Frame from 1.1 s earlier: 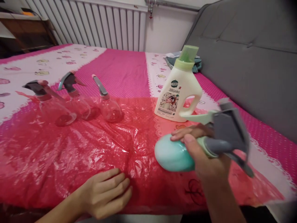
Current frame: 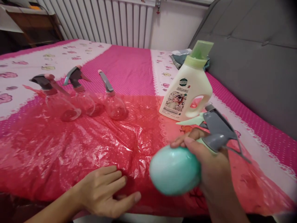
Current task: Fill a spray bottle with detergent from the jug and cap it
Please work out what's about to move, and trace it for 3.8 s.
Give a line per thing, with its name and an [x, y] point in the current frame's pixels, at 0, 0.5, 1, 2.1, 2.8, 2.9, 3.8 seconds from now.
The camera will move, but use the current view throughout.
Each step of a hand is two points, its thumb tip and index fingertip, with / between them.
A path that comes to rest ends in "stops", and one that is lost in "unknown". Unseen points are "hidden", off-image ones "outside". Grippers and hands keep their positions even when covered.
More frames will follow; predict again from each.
teal spray bottle: [185, 164] [195, 174] [189, 173] [186, 166] [182, 166] [182, 173] [184, 175]
left hand: [131, 187]/[130, 198] [124, 182]/[117, 199] [123, 185]/[125, 192] stops
right hand: [185, 135]/[188, 146] [196, 133]/[199, 145] [191, 134]/[193, 147] [187, 134]/[190, 144] [184, 140]/[187, 150] [182, 139]/[185, 149] [180, 137]/[183, 149]

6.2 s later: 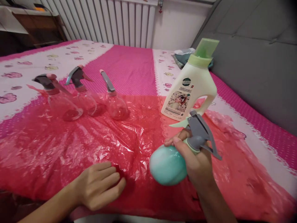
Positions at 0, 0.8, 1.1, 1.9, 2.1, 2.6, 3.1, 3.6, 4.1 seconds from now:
teal spray bottle: [176, 158] [182, 155] [184, 153] [181, 140] [181, 140] [202, 134] [229, 136] [262, 140] [222, 140]

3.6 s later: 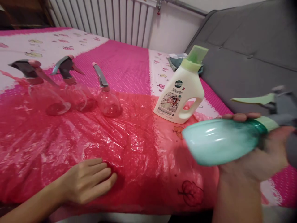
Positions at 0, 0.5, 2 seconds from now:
teal spray bottle: [234, 138] [204, 137] [186, 163]
right hand: [286, 121]/[247, 118] [231, 117]/[207, 117] [200, 129]/[178, 135]

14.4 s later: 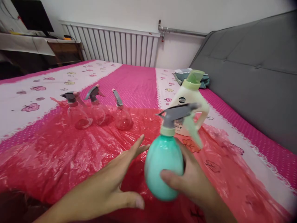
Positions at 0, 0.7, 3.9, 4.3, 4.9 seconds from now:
teal spray bottle: [165, 159] [163, 157] [153, 174] [144, 171] [146, 166]
left hand: [142, 204]/[139, 139] [143, 193]/[142, 139] unknown
right hand: [165, 169]/[161, 145] [153, 163]/[159, 140] [159, 185]/[140, 158] [139, 197]/[138, 159] [149, 181]/[140, 154]

